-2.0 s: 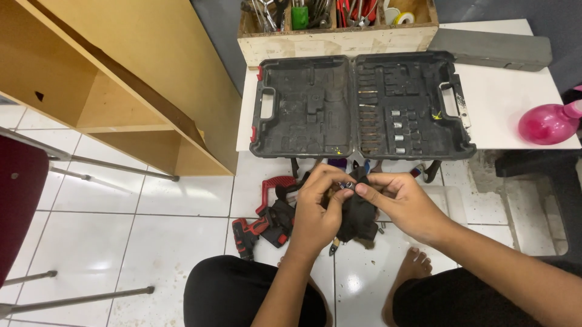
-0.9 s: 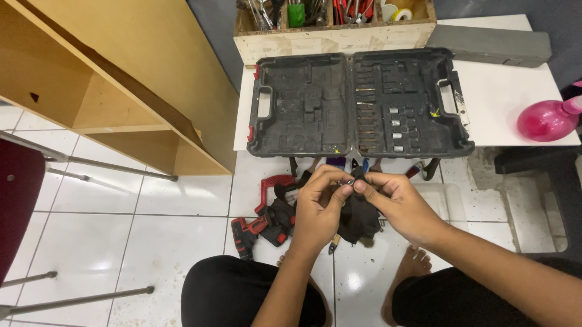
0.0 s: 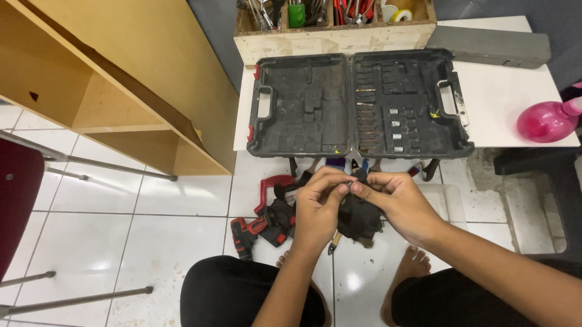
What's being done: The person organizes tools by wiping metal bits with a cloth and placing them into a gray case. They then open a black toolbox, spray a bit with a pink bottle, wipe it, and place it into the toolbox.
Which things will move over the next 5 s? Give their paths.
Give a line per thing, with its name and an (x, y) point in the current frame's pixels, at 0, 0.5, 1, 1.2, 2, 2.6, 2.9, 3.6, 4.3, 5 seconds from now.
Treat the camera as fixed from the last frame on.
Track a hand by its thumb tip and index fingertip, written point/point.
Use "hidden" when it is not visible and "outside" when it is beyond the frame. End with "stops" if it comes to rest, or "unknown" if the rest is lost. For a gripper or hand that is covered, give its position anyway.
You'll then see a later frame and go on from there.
black cloth: (359, 214) (363, 208) (362, 208) (359, 208) (360, 206) (360, 205) (361, 207) (365, 203) (377, 192) (376, 194)
left hand: (350, 181)/(358, 180) (355, 180)/(360, 171) (349, 180)/(355, 174) (345, 179)/(354, 173) (347, 180)/(352, 171) (349, 181)/(356, 173) (348, 179)/(353, 169) (348, 177)/(353, 172) (364, 188)/(357, 172) (357, 186)/(355, 179)
right hand: (347, 176)/(348, 194) (357, 172)/(359, 188) (352, 177)/(352, 189) (349, 184)/(348, 189) (350, 181)/(349, 182) (353, 179)/(353, 185) (353, 175)/(353, 181) (356, 178)/(355, 177) (362, 180)/(365, 174) (359, 188)/(358, 182)

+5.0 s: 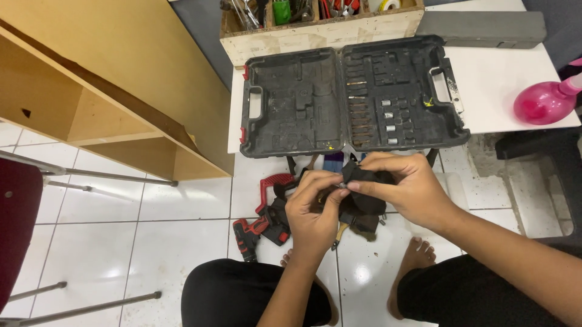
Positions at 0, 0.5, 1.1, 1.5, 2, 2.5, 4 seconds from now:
black cloth: (367, 191) (365, 194) (363, 203) (362, 201) (378, 175) (480, 68) (482, 93)
small metal socket: (343, 185) (346, 184) (344, 184) (344, 182) (328, 168) (329, 169) (371, 121)
left hand: (347, 183)/(345, 177) (350, 183)/(348, 181) (347, 184)/(348, 181) (347, 183)/(347, 178) (330, 172)/(327, 165) (331, 171)/(333, 175) (334, 174)/(329, 154)
right hand: (350, 185)/(348, 179) (354, 172)/(348, 170) (348, 181)/(349, 177) (348, 178)/(350, 175) (375, 155)/(376, 145) (512, 56)/(516, 55) (376, 128)/(369, 126)

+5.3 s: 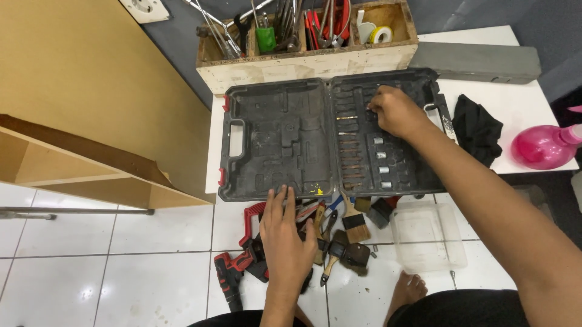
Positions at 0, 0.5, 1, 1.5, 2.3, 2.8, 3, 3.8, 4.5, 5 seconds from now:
small metal socket: (369, 108) (369, 108) (368, 109) (367, 109) (394, 139) (394, 138) (395, 138) (396, 139) (398, 149) (397, 148)
right hand: (376, 107)/(368, 107) (364, 110)/(373, 111) (363, 117)/(375, 115) (362, 113)/(368, 109) (400, 140)/(391, 137) (405, 137)/(393, 136) (405, 140)/(394, 135) (403, 144)/(395, 138) (407, 156)/(393, 149) (411, 150)/(397, 145)

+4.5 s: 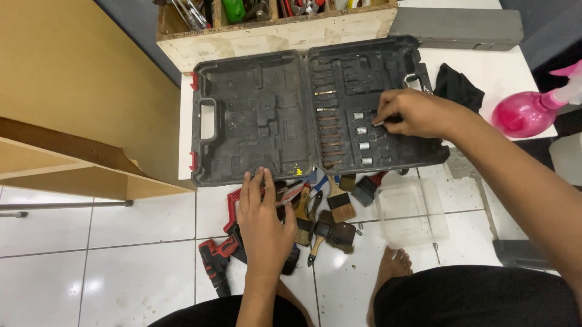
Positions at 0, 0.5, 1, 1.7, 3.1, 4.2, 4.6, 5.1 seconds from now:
small metal socket: (378, 124) (378, 124) (375, 124) (372, 128) (377, 134) stops
left hand: (285, 204)/(268, 171) (284, 204)/(267, 171) (284, 205)/(266, 171) (283, 204)/(266, 171) (283, 202)/(265, 170) (283, 212)/(264, 176) (330, 222)/(338, 215) (323, 258)/(323, 259)
right hand: (388, 131)/(374, 125) (393, 125)/(379, 121) (377, 123)/(376, 121) (367, 132)/(378, 127) (377, 135)/(383, 133) (386, 123)/(389, 121) (354, 258)/(345, 233) (356, 235)/(360, 221)

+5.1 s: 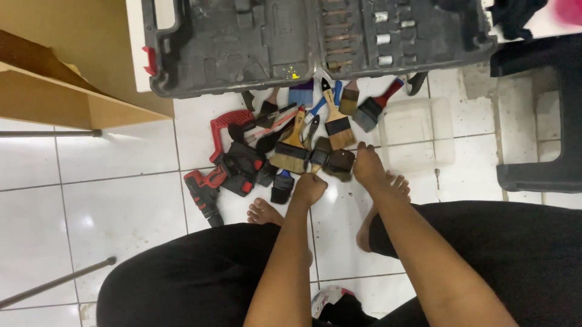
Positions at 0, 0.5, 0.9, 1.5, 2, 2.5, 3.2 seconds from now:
small metal socket: (362, 152) (360, 152) (355, 160) (332, 106) (327, 114) (342, 89) (291, 53)
pink spray bottle: (567, 9) (567, 9) (567, 9) (567, 9) (567, 9) (567, 9) outside
left hand: (323, 187)/(323, 187) (346, 193)/(344, 198) (335, 180)/(335, 179) (328, 115)/(331, 114) (327, 118)/(320, 150) (342, 83)/(349, 89) (282, 48)/(300, 36)
right hand: (359, 162)/(363, 148) (360, 165)/(360, 158) (355, 163)/(357, 160) (340, 127)/(336, 116) (446, 17)/(443, 13) outside outside

